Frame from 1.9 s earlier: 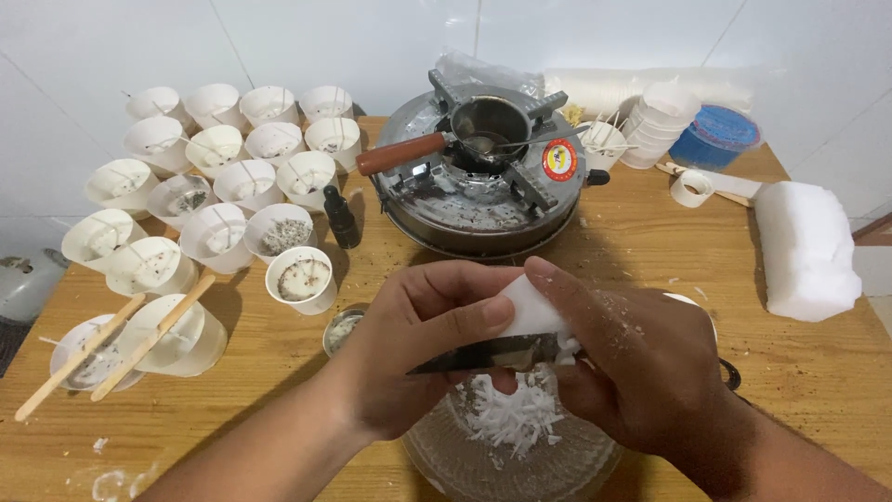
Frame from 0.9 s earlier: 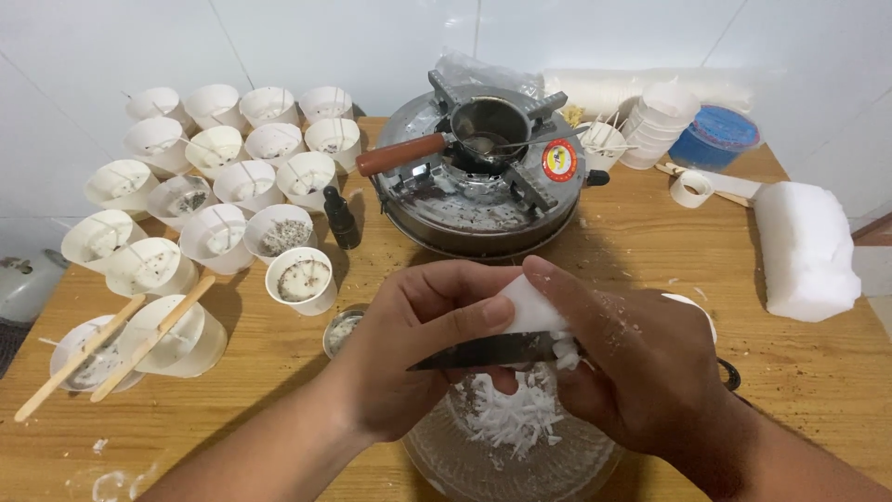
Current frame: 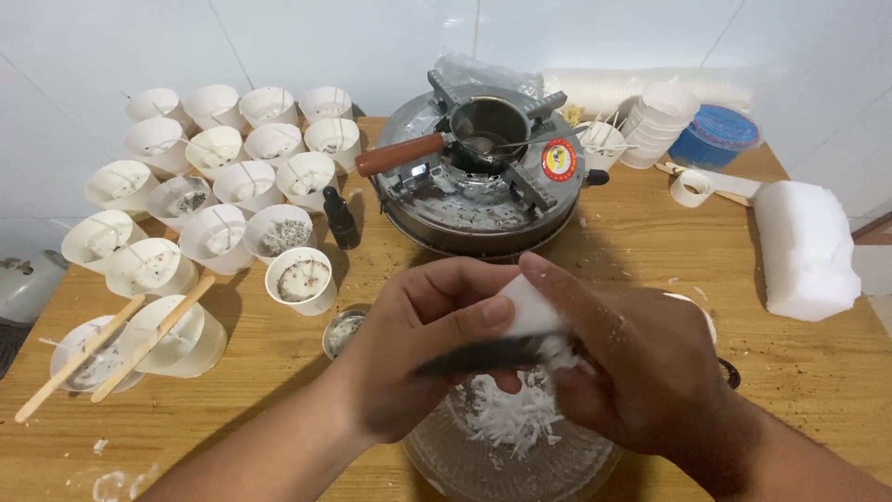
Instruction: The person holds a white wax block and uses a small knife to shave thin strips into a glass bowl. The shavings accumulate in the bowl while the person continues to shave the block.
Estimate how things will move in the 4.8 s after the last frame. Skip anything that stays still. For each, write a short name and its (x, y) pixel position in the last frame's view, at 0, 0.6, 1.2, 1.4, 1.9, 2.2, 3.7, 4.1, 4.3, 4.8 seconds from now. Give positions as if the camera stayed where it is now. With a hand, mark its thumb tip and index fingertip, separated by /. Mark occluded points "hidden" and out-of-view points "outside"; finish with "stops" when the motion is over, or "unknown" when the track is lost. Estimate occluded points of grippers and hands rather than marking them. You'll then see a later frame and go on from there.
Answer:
small white wax block: (527, 311) (522, 315) (523, 314) (525, 314) (488, 262) (452, 237) (505, 297) (507, 301) (509, 306) (509, 308)
small knife: (499, 354) (481, 366) (476, 359) (479, 358) (493, 347) (506, 374) (507, 343) (514, 336) (510, 351) (511, 357)
left hand: (504, 310)/(530, 291) (502, 307)/(530, 289) (503, 306)/(534, 288) (504, 310)/(532, 291) (480, 280)/(466, 211) (464, 259)/(436, 200) (511, 323)/(493, 264) (514, 326)/(504, 274) stops
right hand: (564, 352)/(539, 264) (550, 356)/(537, 271) (541, 365)/(537, 268) (547, 358)/(538, 273) (546, 368)/(549, 255) (572, 376)/(512, 292) (557, 360)/(526, 266) (562, 353)/(527, 273) (561, 362)/(528, 275) (562, 369)/(520, 275)

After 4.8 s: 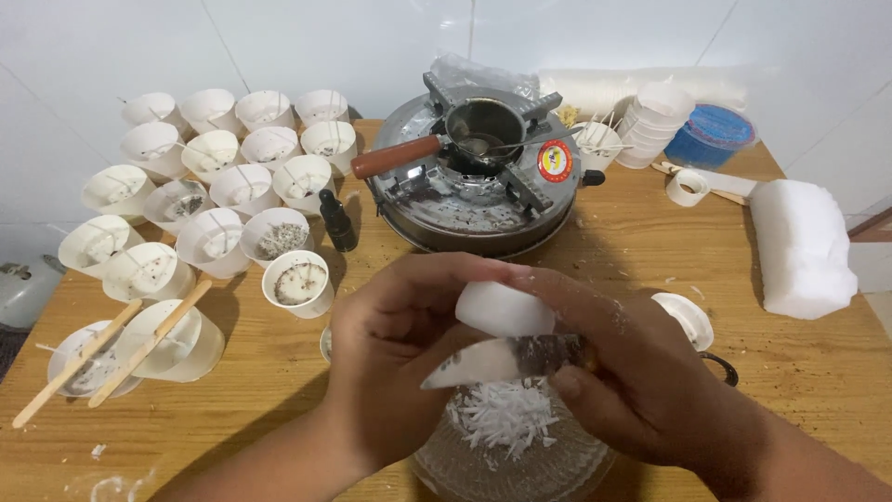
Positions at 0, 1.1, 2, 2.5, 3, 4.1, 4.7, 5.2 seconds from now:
small white wax block: (505, 310) (505, 315) (505, 320) (508, 327) stops
small knife: (507, 358) (508, 365) (512, 354) (511, 380) stops
left hand: (510, 333)/(496, 281) (496, 324)/(496, 283) (508, 353)/(497, 293) (500, 342)/(495, 288) (504, 353)/(501, 292) (510, 344)/(506, 293) stops
right hand: (558, 370)/(516, 276) (555, 374)/(518, 278) (566, 373)/(522, 285) (561, 390)/(517, 284) (568, 386)/(522, 287) (562, 396)/(513, 286) (565, 390)/(518, 285) (569, 391)/(521, 283)

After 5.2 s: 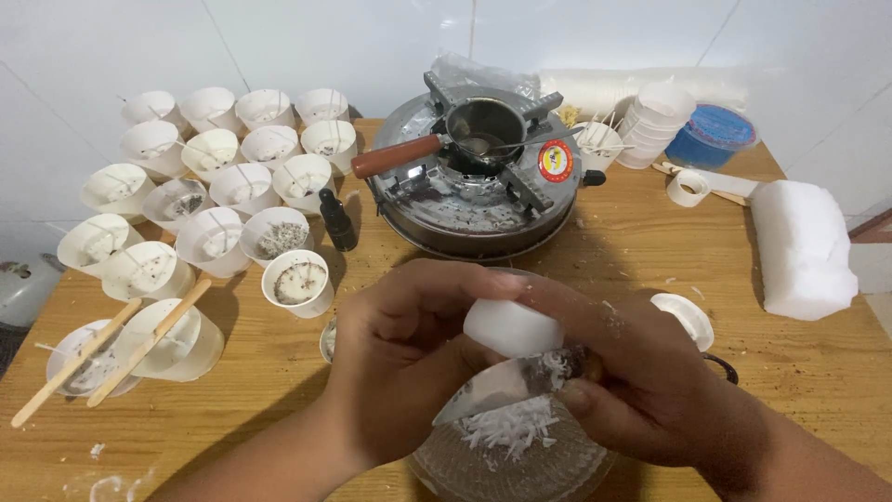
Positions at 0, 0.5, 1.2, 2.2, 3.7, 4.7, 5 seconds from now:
small white wax block: (513, 328) (513, 326) (511, 328) (518, 342) (527, 343) (519, 338) (517, 334)
small knife: (513, 381) (514, 375) (519, 368) (534, 352) (531, 374) (525, 381) (520, 369)
left hand: (507, 345)/(499, 288) (504, 342)/(499, 291) (503, 341)/(501, 297) (516, 355)/(518, 322) (517, 353)/(525, 320) (510, 349)/(511, 306) (513, 360)/(512, 307)
right hand: (568, 391)/(521, 283) (562, 383)/(520, 287) (572, 377)/(526, 288) (581, 366)/(515, 286) (580, 381)/(522, 297) (567, 389)/(521, 291) (568, 377)/(518, 286)

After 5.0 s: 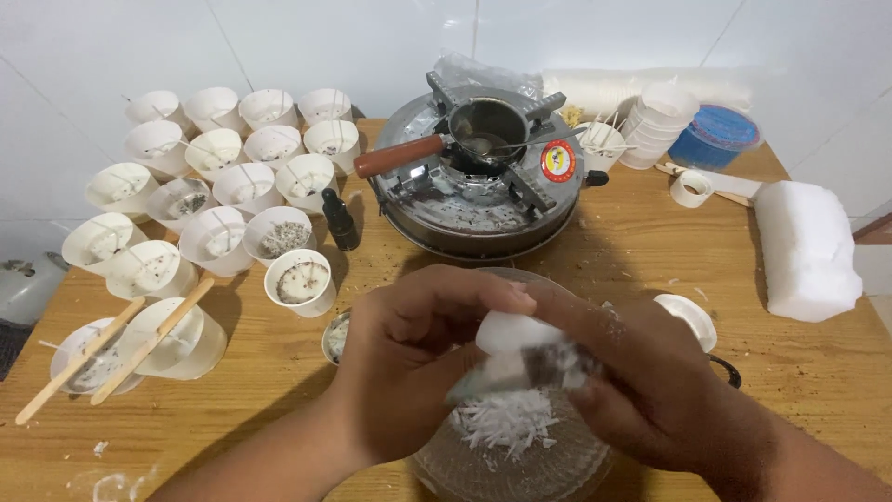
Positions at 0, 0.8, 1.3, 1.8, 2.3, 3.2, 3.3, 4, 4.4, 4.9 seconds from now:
small white wax block: (519, 335) (521, 332) (513, 326) (514, 326) (512, 320) (414, 218) (409, 215) (431, 227) (457, 247) (470, 258)
small knife: (521, 370) (524, 380) (524, 347) (527, 344) (522, 342) (476, 370) (481, 371) (496, 338) (504, 337) (573, 341)
left hand: (515, 360)/(514, 308) (506, 352)/(513, 299) (524, 361)/(515, 308) (526, 370)/(517, 311) (525, 366)/(513, 302) (424, 236)/(396, 209) (420, 236)/(393, 206) (428, 244)/(420, 216) (423, 248)/(470, 212) (481, 302)/(442, 267)
right hand: (570, 378)/(520, 286) (566, 375)/(521, 288) (574, 370)/(522, 284) (572, 367)/(521, 285) (571, 367)/(523, 283) (535, 422)/(516, 272) (520, 364)/(501, 296) (527, 351)/(507, 274) (543, 358)/(533, 276) (547, 359)/(566, 245)

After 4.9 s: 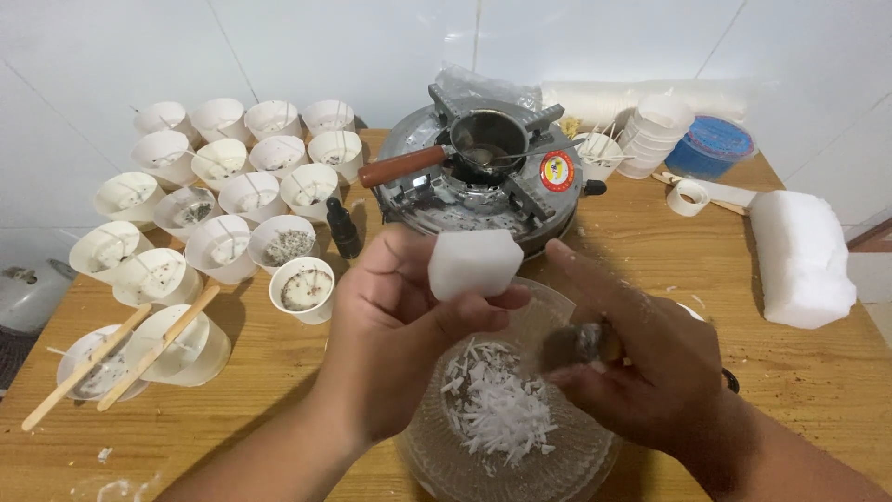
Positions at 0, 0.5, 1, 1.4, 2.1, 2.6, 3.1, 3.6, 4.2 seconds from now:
small white wax block: (474, 265) (534, 334) (519, 313) (494, 272) (508, 295) (520, 312) stops
small knife: (574, 346) (550, 374) (520, 365) (538, 290) (561, 327) (515, 360) (520, 346) (500, 367) (506, 363)
left hand: (485, 307)/(447, 274) (516, 370)/(529, 296) (502, 306)/(530, 285) (483, 286)/(493, 240) (488, 312)/(496, 245) (498, 307)/(525, 270) (508, 315)/(542, 280) (501, 306)/(533, 273) (505, 310)/(538, 279)
right hand: (549, 364)/(566, 252) (579, 320)/(557, 301) (540, 327)/(540, 268) (579, 326)/(582, 229) (594, 343)/(549, 246) (550, 369)/(538, 266) (563, 349)/(538, 286) (539, 375)/(517, 272) (547, 368)/(526, 272)

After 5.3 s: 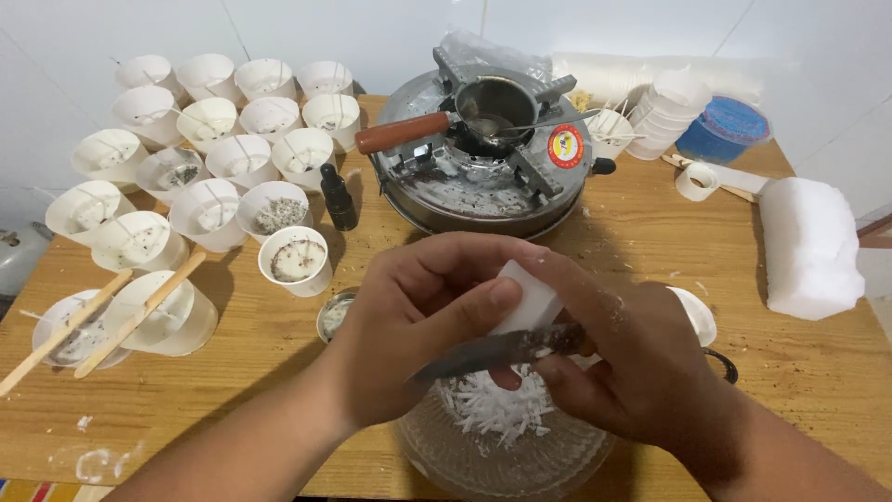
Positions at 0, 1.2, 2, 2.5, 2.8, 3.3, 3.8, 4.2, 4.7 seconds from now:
small knife: (502, 350) (513, 322) (499, 349) (520, 304) (501, 354) (498, 357) (495, 360) (505, 345) (531, 316)
right hand: (540, 358)/(525, 252) (554, 332)/(540, 253) (542, 358)/(532, 246) (571, 319)/(534, 254) (541, 359)/(535, 259) (542, 363)/(529, 253) (536, 362)/(523, 256) (545, 347)/(531, 260) (575, 326)/(544, 261)

